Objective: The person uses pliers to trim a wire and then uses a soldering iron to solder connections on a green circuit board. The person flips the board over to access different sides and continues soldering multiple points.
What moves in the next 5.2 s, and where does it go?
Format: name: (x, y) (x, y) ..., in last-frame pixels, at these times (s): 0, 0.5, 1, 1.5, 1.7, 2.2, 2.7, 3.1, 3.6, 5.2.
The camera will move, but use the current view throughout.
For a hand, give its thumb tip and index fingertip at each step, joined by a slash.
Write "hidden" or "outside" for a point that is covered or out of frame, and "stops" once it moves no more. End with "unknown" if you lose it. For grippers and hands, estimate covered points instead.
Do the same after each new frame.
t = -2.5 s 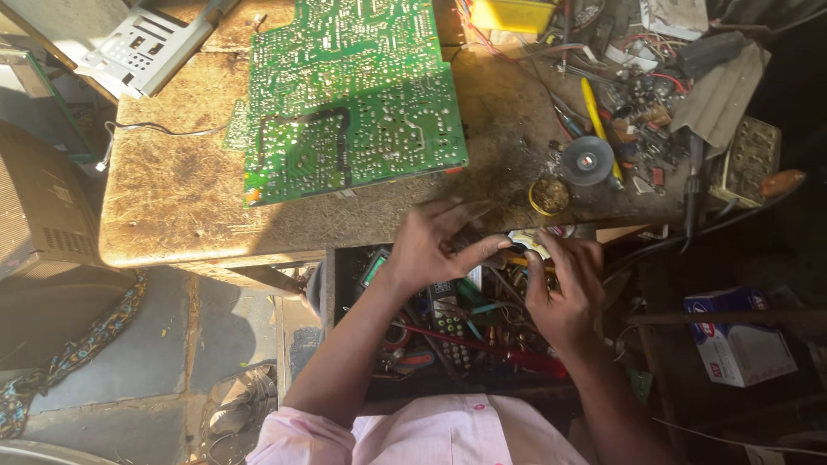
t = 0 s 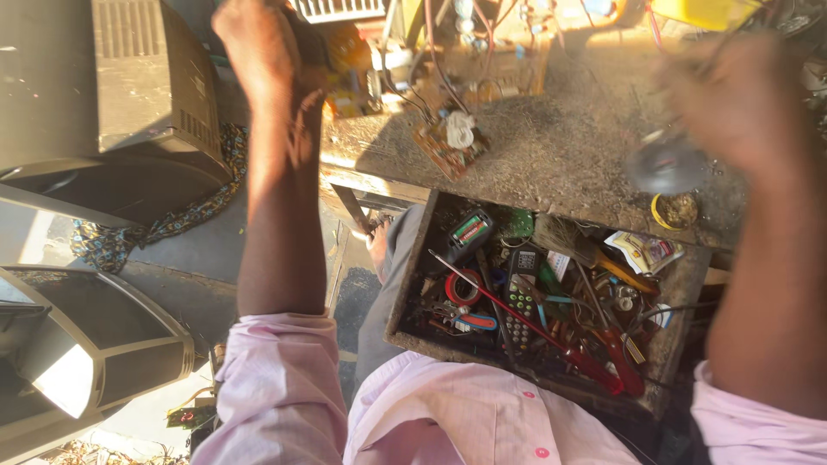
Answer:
large green circuit board: (478, 39) (481, 58) (488, 78) (506, 79) (521, 83) (552, 67) (501, 97) (528, 124) (500, 96) (522, 12)
grey solder wire spool: (668, 167) hidden hidden hidden hidden outside stops
small circuit board with white socket: (451, 142) (451, 142) (451, 142) (451, 142) (451, 142) (451, 142) (451, 142) (570, 219) (578, 154) hidden
right hand: (658, 78)/(674, 88) (604, 75)/(652, 31) (552, 135)/(570, 126) (573, 127)/(587, 147) (589, 128)/(600, 148) (616, 122)/(626, 135) (533, 243)/(555, 167) (572, 198)/(580, 176) (599, 148)/(603, 165) (638, 6)/outside

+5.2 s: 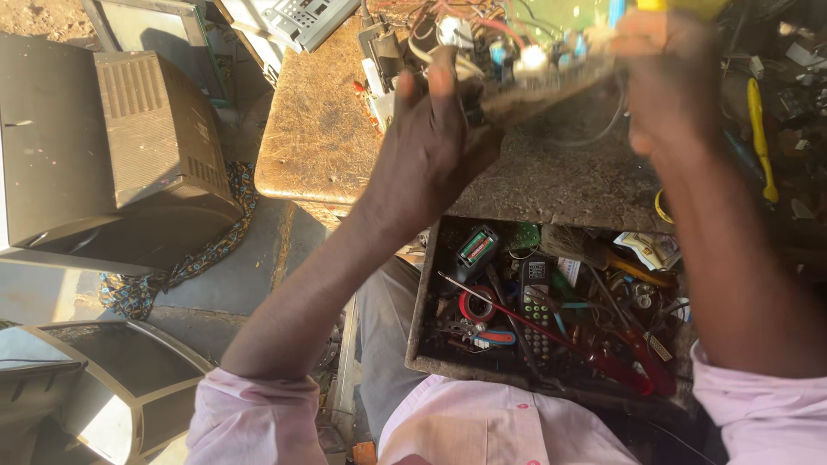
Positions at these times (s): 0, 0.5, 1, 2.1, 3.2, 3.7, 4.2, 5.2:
large green circuit board: (504, 65) (522, 30) (477, 83) (448, 145) (447, 139) (422, 142) (460, 145) (459, 141)
soldering iron: hidden hidden hidden hidden hidden outside (786, 211) (607, 181)
left hand: (496, 136)/(454, 56) (450, 8)/(433, 6) (413, 162)/(406, 151) (461, 250)/(461, 229) (465, 254)/(469, 233) (449, 263)/(446, 256) (476, 255)/(479, 239) (468, 250)/(471, 226)

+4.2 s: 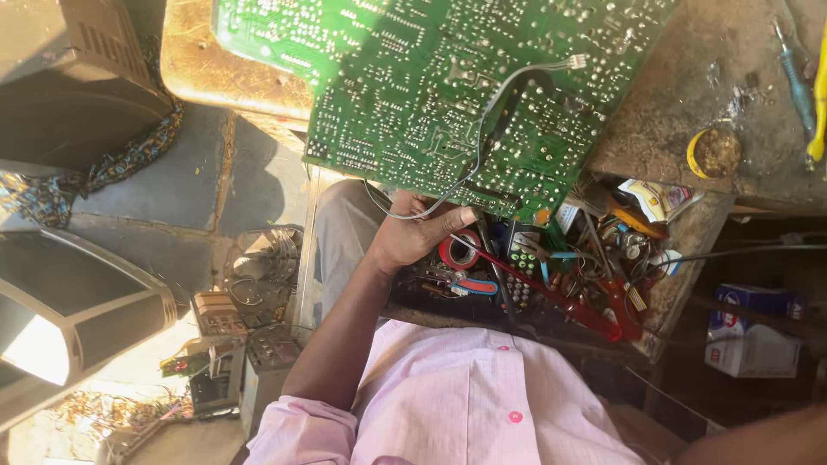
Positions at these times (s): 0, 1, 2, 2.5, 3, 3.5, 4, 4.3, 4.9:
soldering iron: (812, 194) (645, 147) (651, 109) (654, 100) (662, 90) (670, 86) (681, 90) (676, 99) (652, 160)
left hand: (470, 215)/(474, 196) (463, 211)/(468, 181) (470, 208)/(475, 179) (470, 210)/(474, 176) (473, 211)/(475, 174) (473, 209)/(473, 167) (472, 209)/(476, 172) stops

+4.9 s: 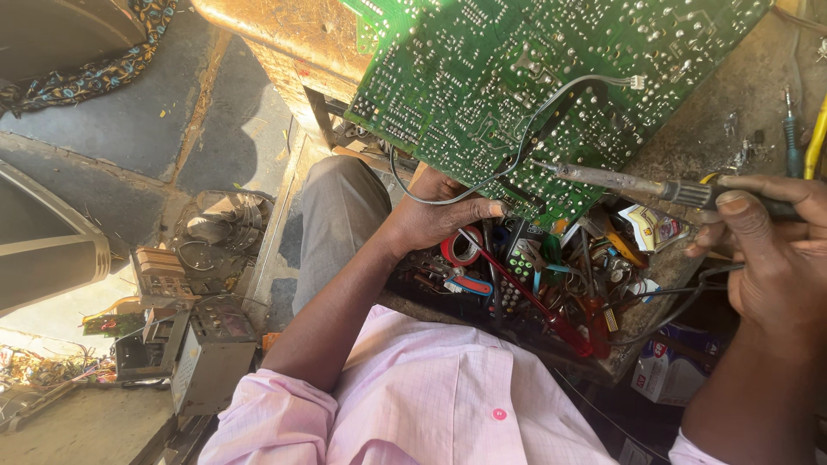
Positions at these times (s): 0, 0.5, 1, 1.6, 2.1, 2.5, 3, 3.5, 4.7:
soldering iron: (682, 192) (684, 207) (665, 214) (633, 239) (597, 259) (601, 255) (667, 191) (680, 136) (672, 141)
left hand: (499, 211)/(507, 178) (499, 209)/(505, 178) (498, 208)/(504, 181) (499, 209)/(502, 191) (504, 215)/(500, 204) (504, 213)/(504, 200) (500, 213)/(501, 203) (498, 215)/(494, 209) (505, 206)/(505, 190)
right hand: (731, 190)/(732, 191) (732, 212)/(730, 214) (709, 218)/(704, 221) (654, 250)/(659, 246) (609, 277)/(616, 269) (611, 271)/(618, 266) (697, 194)/(702, 182) (718, 140)/(702, 120) (705, 143)/(705, 116)

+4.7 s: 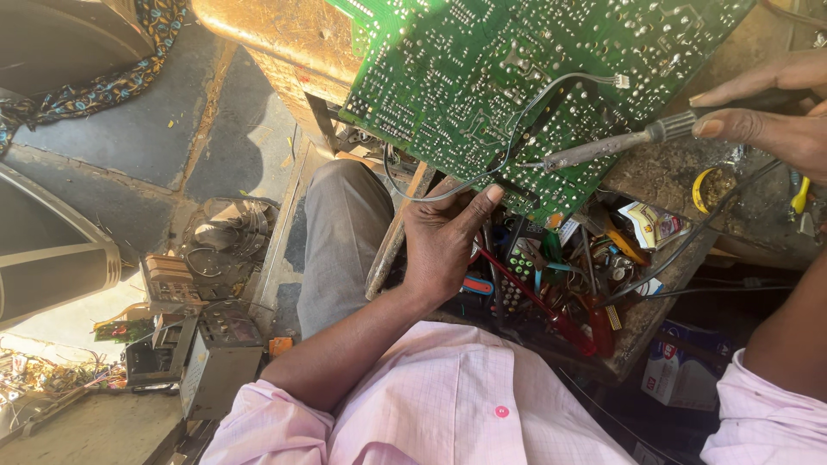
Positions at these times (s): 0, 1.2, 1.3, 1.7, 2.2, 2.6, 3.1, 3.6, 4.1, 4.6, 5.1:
soldering iron: (665, 129) (671, 168) (671, 181) (662, 201) (734, 216) (742, 213) (673, 182) (673, 167) (677, 163) (686, 119) (683, 111)
grey cable with white connector: (509, 142) (509, 142) (509, 142) (503, 157) (455, 200) (421, 183) (386, 165) stops
left hand: (497, 194)/(497, 179) (506, 184)/(502, 190) (503, 185)/(499, 186) (489, 189)/(478, 191) (396, 171)/(435, 167) (340, 169)/(323, 141) (489, 201)/(480, 172) (492, 202)/(499, 165) (491, 200)/(501, 169) (493, 200)/(507, 175) (495, 201)/(506, 182)
right hand: (699, 129)/(698, 103) (709, 173)/(712, 151) (704, 189)/(710, 166) (709, 210)/(707, 196) (792, 233)/(778, 234) (796, 228)/(788, 237) (723, 181)/(718, 176) (731, 160)/(720, 161) (731, 153)/(718, 156) (730, 106)/(719, 100) (720, 102)/(703, 94)

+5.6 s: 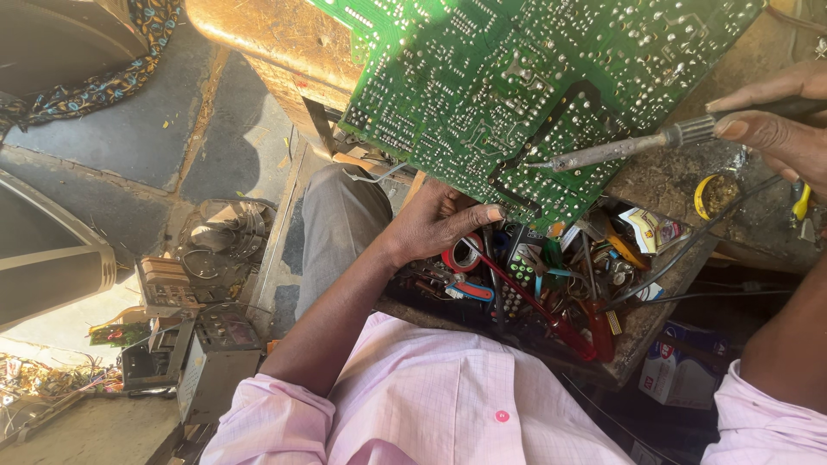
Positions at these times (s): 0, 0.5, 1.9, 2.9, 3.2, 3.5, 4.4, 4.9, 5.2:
large green circuit board: (527, 74) (527, 73) (526, 79) (530, 80) (532, 81) (532, 83) (529, 78) (519, 109) (509, 140)
soldering iron: (687, 132) (685, 161) (646, 228) (637, 239) (637, 242) (639, 245) (681, 247) (655, 249) (664, 252)
left hand: (497, 214)/(504, 199) (496, 213)/(503, 181) (499, 214)/(504, 199) (501, 210)/(496, 213) (501, 198)/(487, 220) (502, 195)/(486, 219) (470, 211)/(482, 194) (488, 204)/(469, 224) (488, 201)/(494, 179)
right hand: (723, 129)/(709, 118) (729, 162)/(718, 147) (672, 230)/(676, 223) (663, 250)/(673, 238) (661, 249)/(672, 236) (662, 251)/(675, 240) (707, 265)/(703, 258) (694, 261)/(686, 264) (701, 273)/(697, 273)

